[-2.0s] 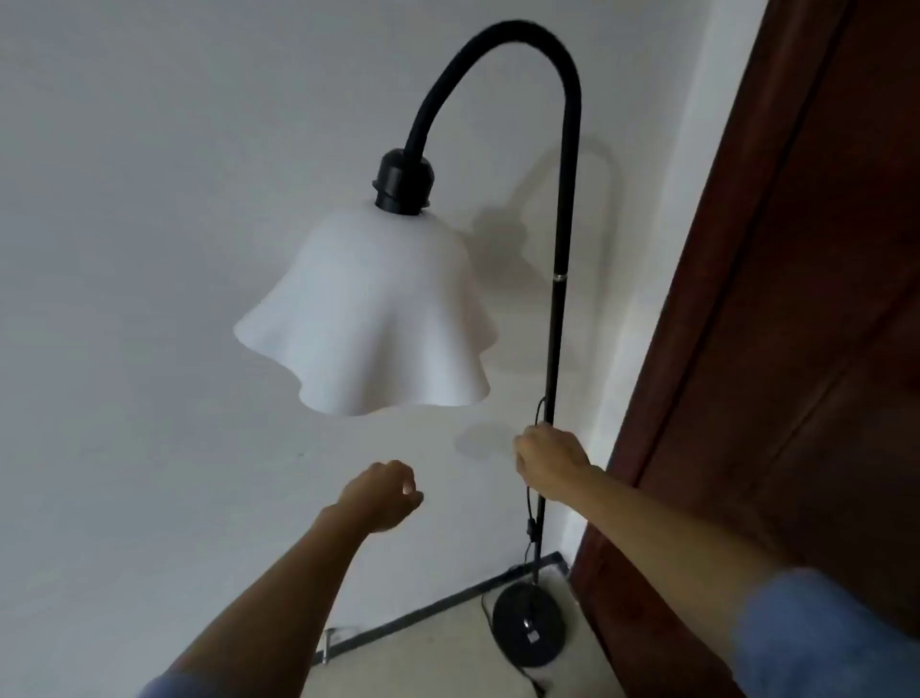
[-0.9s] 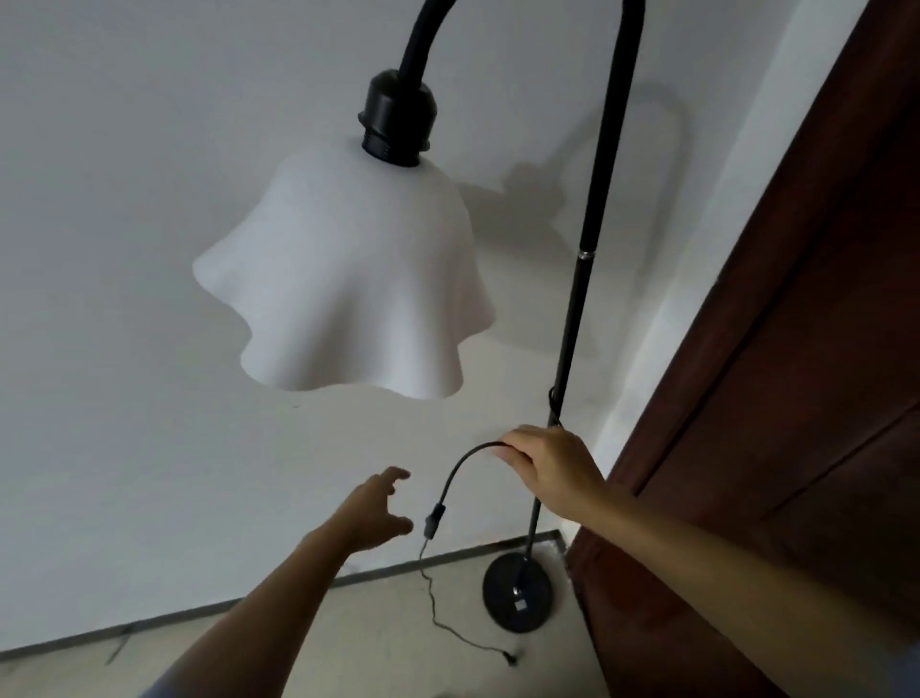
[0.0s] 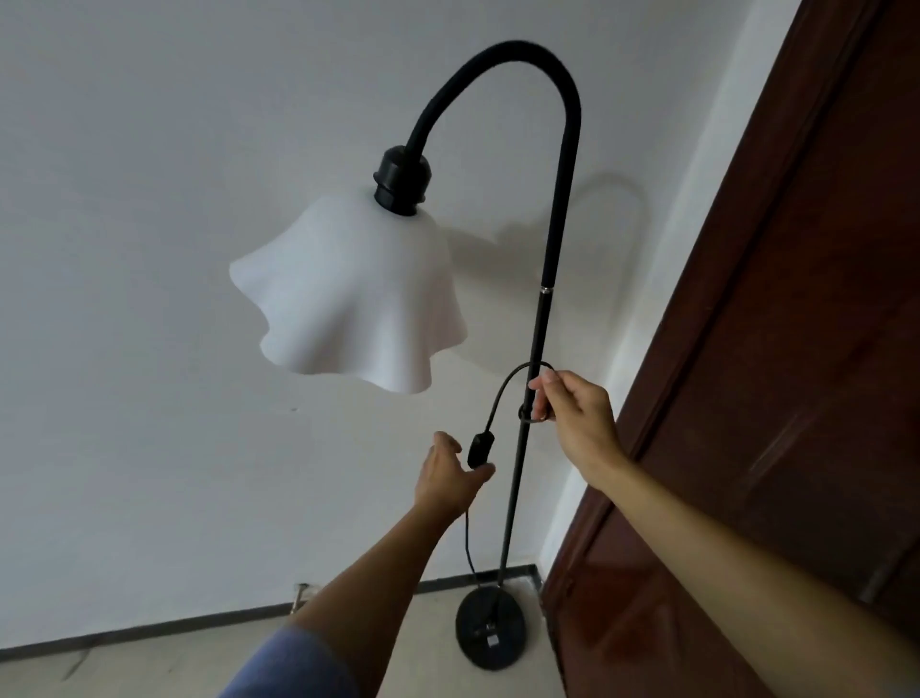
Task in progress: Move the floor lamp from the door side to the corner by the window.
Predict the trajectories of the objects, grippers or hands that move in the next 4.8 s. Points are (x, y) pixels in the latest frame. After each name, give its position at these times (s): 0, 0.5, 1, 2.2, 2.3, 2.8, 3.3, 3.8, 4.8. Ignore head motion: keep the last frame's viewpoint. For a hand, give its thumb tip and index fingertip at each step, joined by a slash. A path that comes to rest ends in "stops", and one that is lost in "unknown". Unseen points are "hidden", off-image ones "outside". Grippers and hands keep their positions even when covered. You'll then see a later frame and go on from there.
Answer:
black floor lamp with white wavy shade: (540, 324) (540, 324) (540, 324) (540, 324) (540, 324) (540, 324) (523, 316) (441, 317) outside
black power cord with inline switch: (476, 461) (522, 454) (498, 454) (362, 413) (393, 408) (399, 459) (389, 494) (411, 575) outside
left hand: (493, 466)/(457, 449) (504, 491)/(498, 456) (514, 460)/(507, 470) (276, 474)/(283, 506) (266, 481)/(278, 518) (312, 450)/(282, 487) (358, 460)/(351, 493) (313, 504)/(311, 539) outside
right hand: (549, 375)/(530, 390) (585, 378)/(568, 398) (589, 378)/(573, 397) (481, 355)/(470, 377) (532, 354)/(516, 371) (497, 542)/(496, 530) (498, 347)/(500, 376) (424, 357)/(452, 383) outside

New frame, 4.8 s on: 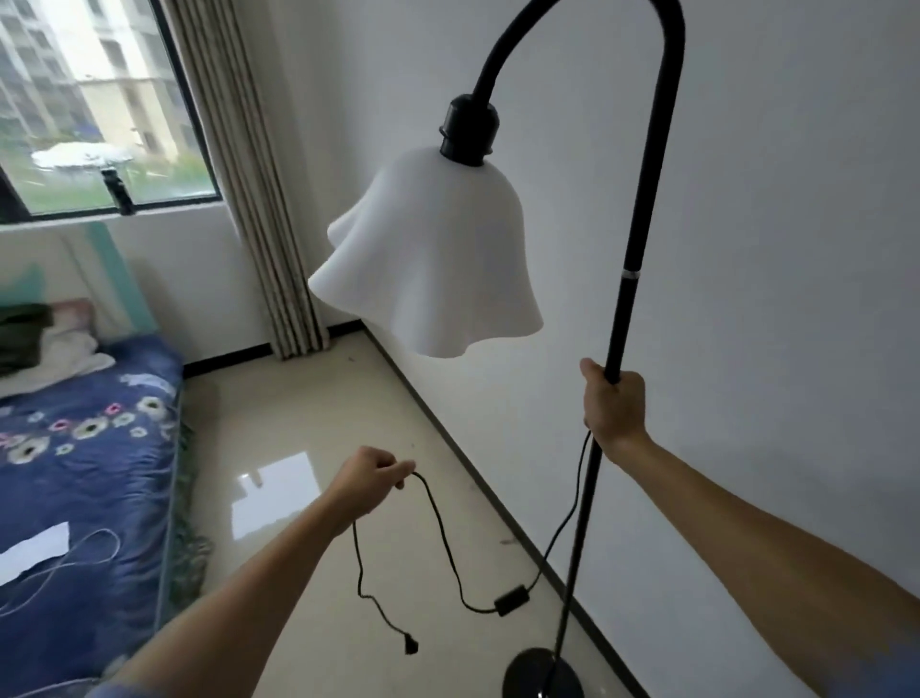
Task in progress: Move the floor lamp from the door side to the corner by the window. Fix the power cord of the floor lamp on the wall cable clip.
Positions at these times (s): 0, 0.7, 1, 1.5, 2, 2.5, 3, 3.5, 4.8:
black floor lamp with white wavy shade: (622, 314) (378, 215) (343, 210) (338, 183) (328, 176) (322, 168) (321, 176) (326, 184) (323, 266)
black power cord with inline switch: (460, 590) (311, 362) (282, 331) (282, 272) (279, 243) (270, 222) (280, 219) (283, 216) (333, 269)
left hand: (414, 461)/(400, 491) (275, 321)/(270, 332) (248, 293)/(242, 303) (255, 246)/(249, 252) (257, 222)/(253, 227) (253, 205)/(249, 210) (261, 206)/(259, 208) (268, 210)/(265, 210) (323, 274)/(323, 273)
right hand: (582, 363)/(604, 399) (355, 240)/(367, 257) (321, 228)/(331, 241) (315, 195)/(322, 205) (308, 182)/(312, 189) (298, 169)/(304, 174) (300, 173)/(305, 177) (304, 177)/(307, 178) (356, 279)/(357, 282)

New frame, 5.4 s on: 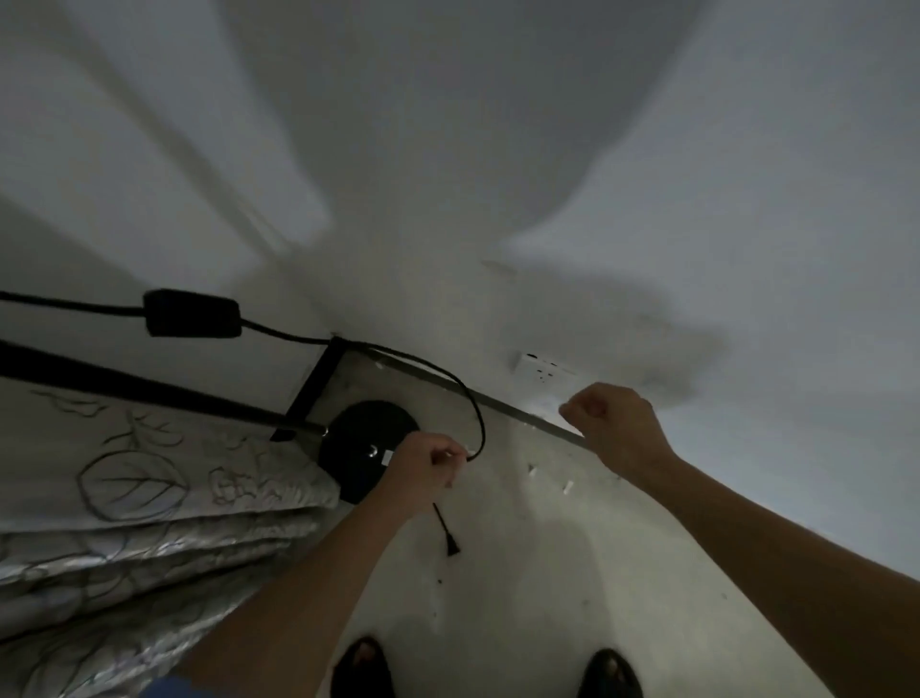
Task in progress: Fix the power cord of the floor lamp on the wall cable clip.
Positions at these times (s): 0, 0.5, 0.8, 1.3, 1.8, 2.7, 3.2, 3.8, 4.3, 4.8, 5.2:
black power cord with inline switch: (417, 360) (440, 332) (472, 299) (478, 325) (488, 303) (482, 269) (507, 271) (511, 292) (517, 288) stops
left hand: (457, 460)/(464, 462) (460, 399)/(466, 399) (454, 381)/(458, 384) (461, 341)/(459, 322) (455, 283)/(460, 292) (460, 254)/(456, 260) (465, 276)/(450, 286) (577, 339)/(575, 327) (582, 320)/(574, 318) (603, 319)/(587, 316) (594, 311)/(578, 313)
right hand: (561, 409)/(569, 417) (474, 365)/(471, 364) (485, 339)/(481, 351) (503, 361)/(510, 384) (537, 322)/(534, 339) (531, 282)/(529, 288) (540, 355)/(551, 345) (626, 369)/(625, 374) (668, 333)/(667, 334) (678, 330)/(681, 330) (668, 342)/(669, 347)

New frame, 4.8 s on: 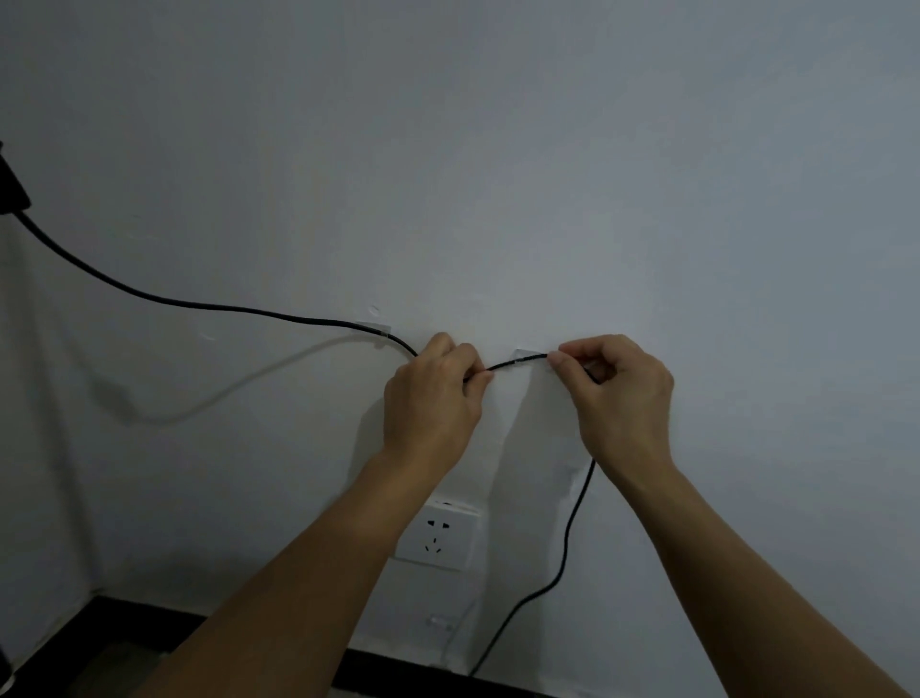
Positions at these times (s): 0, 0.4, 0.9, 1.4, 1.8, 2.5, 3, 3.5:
black power cord with inline switch: (402, 344) (400, 343) (497, 363) (488, 354) (481, 351) (484, 349) (488, 347) (479, 343)
left hand: (489, 367)/(472, 374) (478, 356)/(462, 368) (479, 366)/(467, 375) (567, 405)/(542, 426) (560, 427)/(548, 441) (572, 423)/(565, 431) (571, 407)/(570, 418) (472, 456)/(469, 468)
right hand: (558, 350)/(561, 350) (556, 378)/(558, 385) (617, 508)/(608, 505) (564, 504)/(563, 516) (586, 529)/(579, 540) (604, 512)/(594, 523) (556, 511)/(547, 536) (521, 631)/(532, 613)

